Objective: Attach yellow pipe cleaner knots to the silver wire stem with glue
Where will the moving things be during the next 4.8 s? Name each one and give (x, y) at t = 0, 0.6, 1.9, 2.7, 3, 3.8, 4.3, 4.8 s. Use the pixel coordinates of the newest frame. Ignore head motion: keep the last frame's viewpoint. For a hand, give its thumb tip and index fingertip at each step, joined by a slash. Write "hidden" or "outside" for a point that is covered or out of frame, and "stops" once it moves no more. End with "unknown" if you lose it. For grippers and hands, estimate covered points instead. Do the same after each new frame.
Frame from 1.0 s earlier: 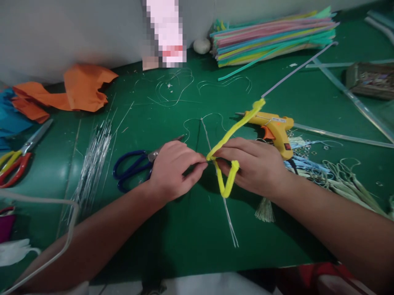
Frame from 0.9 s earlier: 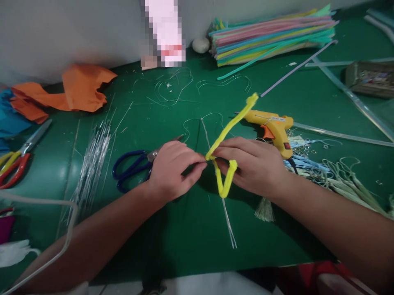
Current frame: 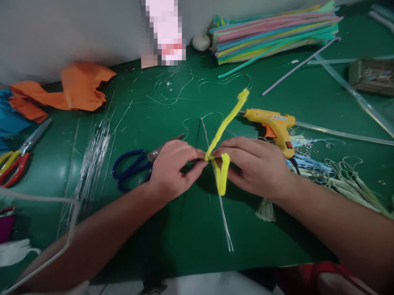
left hand: (206, 161)/(205, 162) (207, 162)/(205, 163) (205, 160)/(201, 162) (203, 161)/(207, 160) (202, 163)/(208, 162) (209, 166)/(207, 166) (199, 159)/(199, 164) (196, 157)/(198, 159)
right hand: (217, 160)/(213, 157) (218, 162)/(215, 158) (218, 161)/(215, 157) (217, 162)/(214, 158) (217, 161)/(217, 160) (216, 162)/(214, 150) (218, 159)/(218, 158) (219, 162)/(220, 164)

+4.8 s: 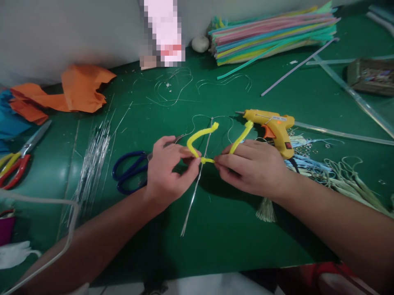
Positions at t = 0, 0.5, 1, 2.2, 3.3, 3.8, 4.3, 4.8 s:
right hand: (219, 163)/(220, 164) (220, 160)/(218, 160) (222, 153)/(215, 147) (217, 160)/(213, 160) (212, 162)/(212, 160) (215, 164)/(213, 163) (214, 169)/(212, 165) (214, 165)/(212, 163)

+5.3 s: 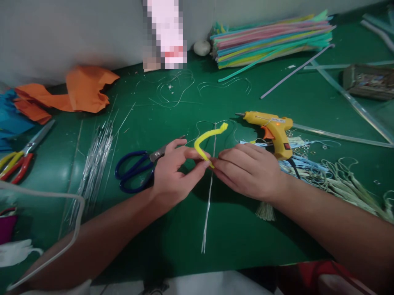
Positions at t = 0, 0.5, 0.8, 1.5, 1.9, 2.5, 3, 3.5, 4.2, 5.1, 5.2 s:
silver wire frame with yellow pipe cleaner: (211, 164) (211, 165) (210, 163) (214, 163) (215, 162) (218, 158) (217, 156) (222, 151) (220, 152) (216, 156) (216, 156)
blue-handled scissors: (148, 160) (148, 160) (148, 160) (148, 160) (148, 158) (141, 152) (152, 152) (160, 158) (171, 174) (182, 181) (182, 181)
left hand: (205, 159)/(206, 161) (205, 162)/(211, 154) (208, 162)/(206, 166) (162, 150)/(157, 148) (145, 167)/(138, 164) (147, 164)/(146, 154) (150, 161)/(146, 150) (156, 170)/(156, 150) (168, 184)/(172, 167) (175, 193)/(181, 178) (174, 193)/(180, 178)
right hand: (215, 165)/(214, 164) (216, 167)/(215, 169) (215, 166)/(214, 165) (214, 161)/(220, 162) (214, 160)/(219, 161) (217, 159)/(217, 155) (219, 155)/(219, 156) (222, 150)/(223, 152) (221, 154)/(221, 155) (222, 160)/(224, 167) (222, 160)/(223, 168)

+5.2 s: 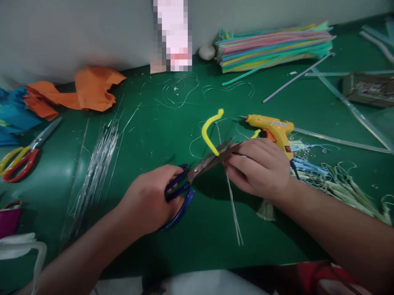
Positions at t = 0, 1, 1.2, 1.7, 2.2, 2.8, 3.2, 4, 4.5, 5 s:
silver wire frame with yellow pipe cleaner: (220, 156) (226, 158) (224, 159) (224, 161) (226, 163) (231, 164) (229, 161) (230, 164) (231, 162) (234, 165)
blue-handled scissors: (187, 179) (198, 192) (199, 192) (201, 191) (202, 187) (201, 190) (200, 188) (197, 193) (200, 185) (200, 196)
left hand: (178, 190)/(184, 177) (193, 212)/(199, 208) (195, 212)/(202, 206) (193, 208)/(197, 207) (199, 200)/(194, 194) (197, 203)/(191, 199) (214, 197)/(195, 219) (198, 207)/(196, 207) (194, 200)/(191, 194) (200, 215)/(188, 217)
right hand: (226, 160)/(227, 167) (231, 158)/(227, 160) (226, 160)/(227, 161) (227, 168)/(226, 168) (232, 169)/(228, 173) (233, 169)/(229, 174) (234, 167)/(231, 169) (238, 167)/(234, 170) (242, 167)/(238, 172) (243, 168)/(240, 172)

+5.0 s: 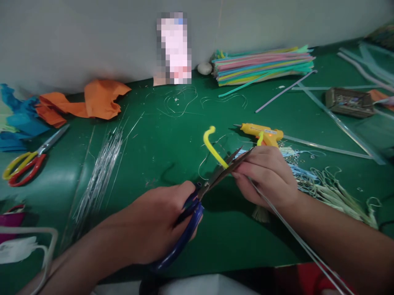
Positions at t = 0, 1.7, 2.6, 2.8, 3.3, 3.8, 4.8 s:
silver wire frame with yellow pipe cleaner: (228, 168) (222, 168) (224, 163) (225, 160) (214, 176) (214, 179) (215, 175)
blue-handled scissors: (198, 197) (196, 202) (174, 181) (170, 177) (169, 187) (170, 176) (187, 205)
left hand: (198, 214)/(187, 217) (208, 225)/(203, 223) unknown
right hand: (236, 171)/(233, 174) (229, 173)/(225, 176) (229, 167)/(225, 169) (226, 163)/(225, 164) (216, 169)/(213, 168) (232, 193)/(231, 191) (230, 176)/(227, 179)

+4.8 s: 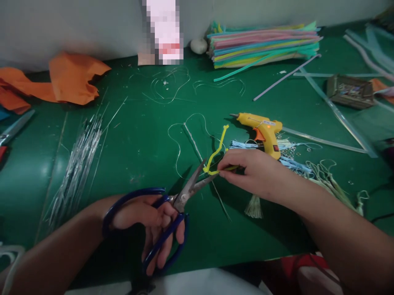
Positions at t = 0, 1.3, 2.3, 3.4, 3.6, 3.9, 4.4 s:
silver wire frame with yellow pipe cleaner: (207, 170) (199, 168) (198, 165) (200, 164) (200, 163) stops
blue-handled scissors: (175, 206) (185, 199) stops
left hand: (168, 223)/(181, 246) (181, 222)/(186, 232) (182, 222)/(189, 229) (184, 220)/(187, 224) (187, 215)/(187, 225) (180, 219)/(183, 226) (177, 219)/(181, 224)
right hand: (223, 171)/(219, 174) (213, 172)/(209, 175) (211, 171)/(207, 175) (210, 168)/(207, 171) (210, 165)/(207, 169) (206, 166)/(205, 171) (205, 164)/(203, 172)

